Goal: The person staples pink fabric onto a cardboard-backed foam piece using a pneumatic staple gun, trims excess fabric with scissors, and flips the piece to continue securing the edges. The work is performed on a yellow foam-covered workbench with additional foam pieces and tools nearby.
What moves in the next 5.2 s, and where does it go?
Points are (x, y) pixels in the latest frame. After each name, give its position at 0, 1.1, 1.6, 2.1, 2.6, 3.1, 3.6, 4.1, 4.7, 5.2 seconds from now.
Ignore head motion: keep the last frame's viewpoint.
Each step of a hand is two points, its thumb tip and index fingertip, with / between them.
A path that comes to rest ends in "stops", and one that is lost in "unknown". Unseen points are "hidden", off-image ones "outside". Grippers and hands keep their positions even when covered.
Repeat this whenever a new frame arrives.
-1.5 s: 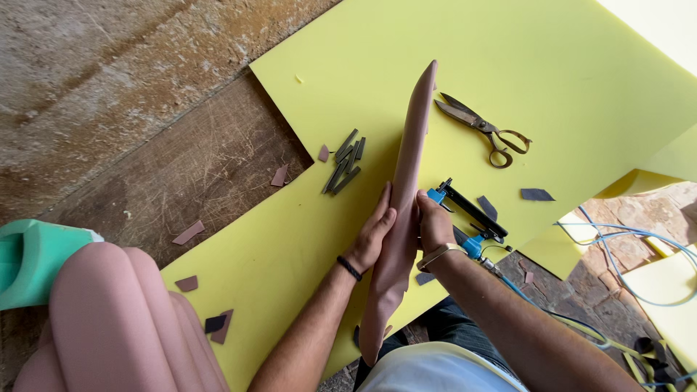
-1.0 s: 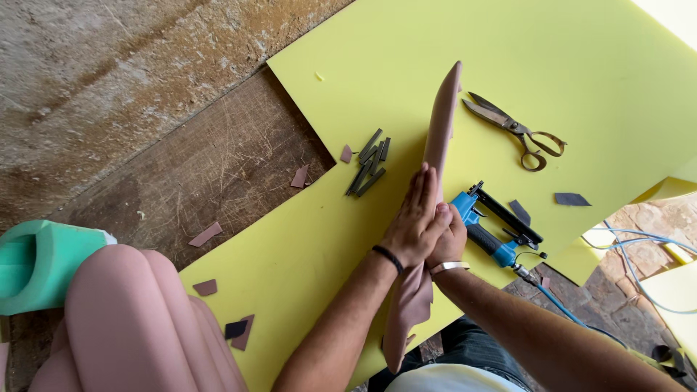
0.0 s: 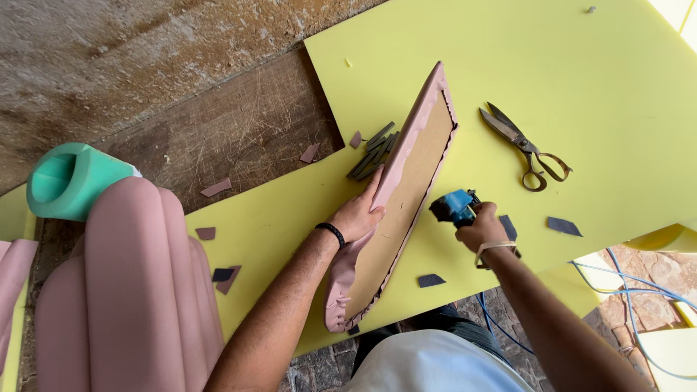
pink upholstered panel: (396, 201) (403, 199) (416, 202) (412, 187) (416, 177) (412, 166) (408, 181) (410, 172) (408, 178) (413, 186)
blue pneumatic staple gun: (457, 209) (473, 222) (467, 240) (467, 240) (467, 240) (467, 240) (461, 216) (401, 274) (392, 291) (406, 278)
left hand: (382, 211)/(376, 163) (374, 215)/(376, 193) (375, 237)/(392, 210) (380, 247)/(378, 205) (359, 251)/(365, 231) (365, 276)/(347, 245) (365, 268)/(349, 235) (364, 267)/(350, 232) (359, 274)/(349, 234) (372, 289)/(345, 235)
right hand: (460, 232)/(482, 208) (450, 241)/(469, 208) (420, 246)/(401, 252) (398, 240)/(384, 240) (390, 239)/(376, 240) (376, 240)/(375, 252) (468, 235)/(480, 211) (416, 289)/(419, 276) (412, 306)/(418, 297) (418, 298)/(424, 289)

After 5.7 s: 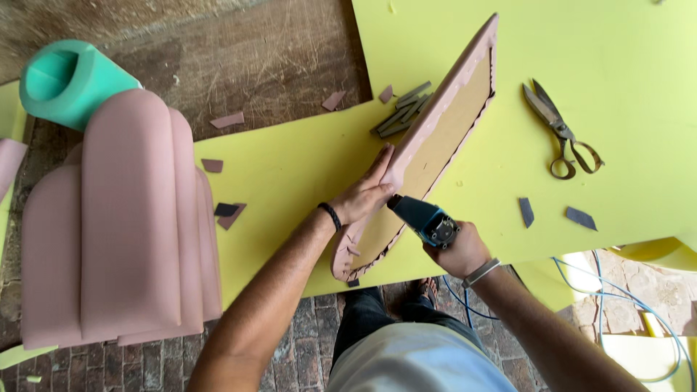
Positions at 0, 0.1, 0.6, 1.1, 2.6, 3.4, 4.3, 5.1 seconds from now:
pink upholstered panel: (425, 158) (423, 155) (419, 151) (421, 157) (349, 209) (383, 215) (133, 232) (99, 234)
blue pneumatic staple gun: (425, 221) (428, 218) (434, 186) (421, 220) (515, 200) (526, 208) stops
left hand: (392, 186)/(390, 148) (390, 191)/(390, 145) (387, 196)/(388, 141) (383, 180)/(382, 151) (282, 267)/(289, 243) (353, 238)/(345, 231) (125, 219)/(148, 213) (130, 228)/(93, 212)
right hand: (428, 244)/(436, 239) (433, 242)/(436, 235) (440, 215)/(447, 205) (425, 243)/(431, 232) (518, 212)/(519, 202) (478, 201)/(475, 199) (216, 265)/(242, 215) (227, 262)/(223, 252)

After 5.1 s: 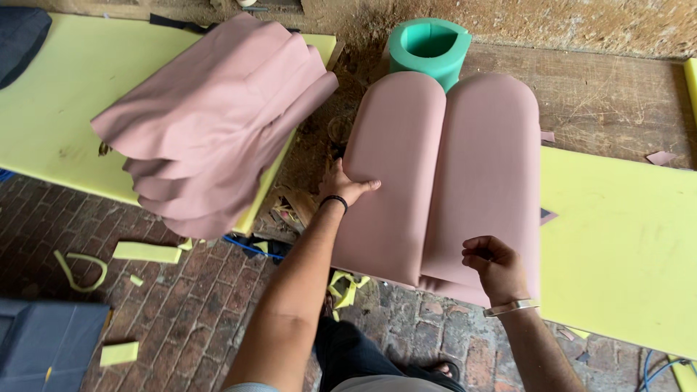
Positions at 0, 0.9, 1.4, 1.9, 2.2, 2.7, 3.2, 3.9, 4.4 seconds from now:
pink upholstered panel: (390, 180) (408, 182) stops
stack of pink fabric-draped panels: (218, 120) (228, 128) (229, 129) (224, 133) (224, 140) (239, 156) (306, 163) outside outside
left hand: (377, 186)/(336, 159) (171, 110)/(173, 116) (178, 121)/(201, 135) (196, 146)/(227, 160) (200, 143)/(231, 155) (199, 176)/(232, 184) (264, 50)/(313, 55) (492, 188)/(512, 204) outside
right hand: (466, 260)/(465, 247) (272, 153)/(293, 162) (263, 133)/(288, 152) (285, 137)/(287, 160) (287, 146)/(299, 159) (300, 171)/(314, 182) (370, 184)/(378, 188) (692, 255)/(628, 242) outside

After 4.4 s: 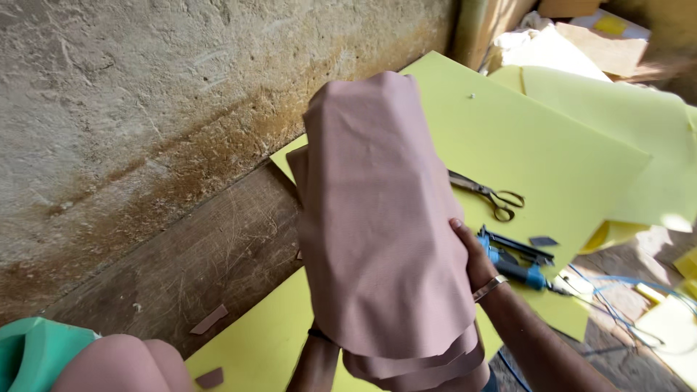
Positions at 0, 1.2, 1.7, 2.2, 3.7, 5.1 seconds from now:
stack of pink fabric-draped panels: (383, 229) (443, 107) (422, 203) stops
panel draped in loose pink fabric: hidden (410, 128) (419, 134) (422, 129) (511, 165) (511, 165)
cardboard-backed panel with loose pink fabric: hidden hidden hidden hidden (425, 227) (390, 349)
left hand: (333, 235)/(360, 227) (369, 184)/(364, 196) (399, 198)/(402, 201) (423, 185)/(408, 194) (340, 294)/(327, 294) outside
right hand: (458, 219)/(434, 227) (439, 172)/(447, 167) (460, 166)/(466, 174) (451, 163)/(455, 181) (478, 197)/(482, 180) (464, 280)/(471, 270)

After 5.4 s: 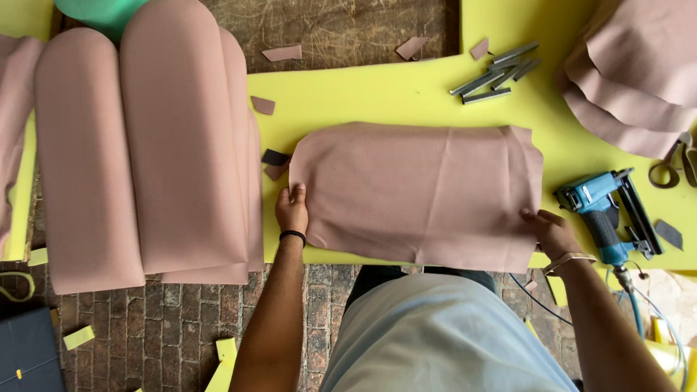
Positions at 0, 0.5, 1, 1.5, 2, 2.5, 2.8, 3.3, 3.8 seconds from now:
cardboard-backed panel with loose pink fabric: (416, 196) (418, 193) (415, 185) (412, 190) (410, 190) (437, 180) (499, 147) (382, 133) (378, 131)
left hand: (302, 185)/(299, 188) (303, 185)/(299, 190) (299, 142)/(292, 143) (299, 181)/(295, 183) (308, 189)/(294, 176) (317, 150)/(323, 158) (399, 130)/(407, 137) outside (400, 12)/outside
right hand: (526, 209)/(528, 214) (526, 205)/(532, 214) (530, 143)/(551, 122) (520, 171)/(545, 164) (495, 207)/(513, 189) (550, 144)/(530, 148) (585, 65)/(568, 77) outside/(417, 7) outside/(423, 14)

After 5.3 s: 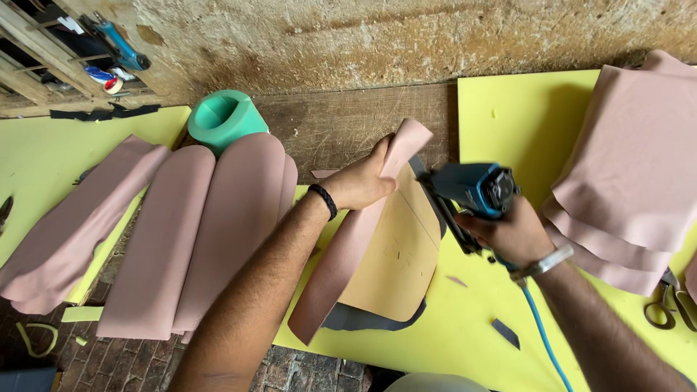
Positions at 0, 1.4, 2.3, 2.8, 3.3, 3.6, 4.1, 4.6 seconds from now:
blue pneumatic staple gun: (468, 201) (500, 285) (462, 275) (470, 230) (473, 221) (486, 201) (467, 234) (517, 268)
cardboard-backed panel with loose pink fabric: (372, 234) (408, 219) (416, 227) (405, 219) (395, 226) (397, 228) (397, 228) (389, 225)
left hand: (394, 184)/(387, 134) (379, 262)/(372, 217) (384, 275)/(379, 218) (383, 159)/(392, 140) (393, 210)/(398, 155) (396, 219)/(403, 158) (406, 201)/(398, 155) (388, 219)/(391, 154)
right hand: (466, 224)/(473, 217) (411, 280)/(426, 232) (455, 308)/(461, 276) (462, 260)/(467, 243) (472, 249)/(473, 213) (480, 230)/(485, 206) (457, 264)/(456, 233) (503, 281)/(481, 255)

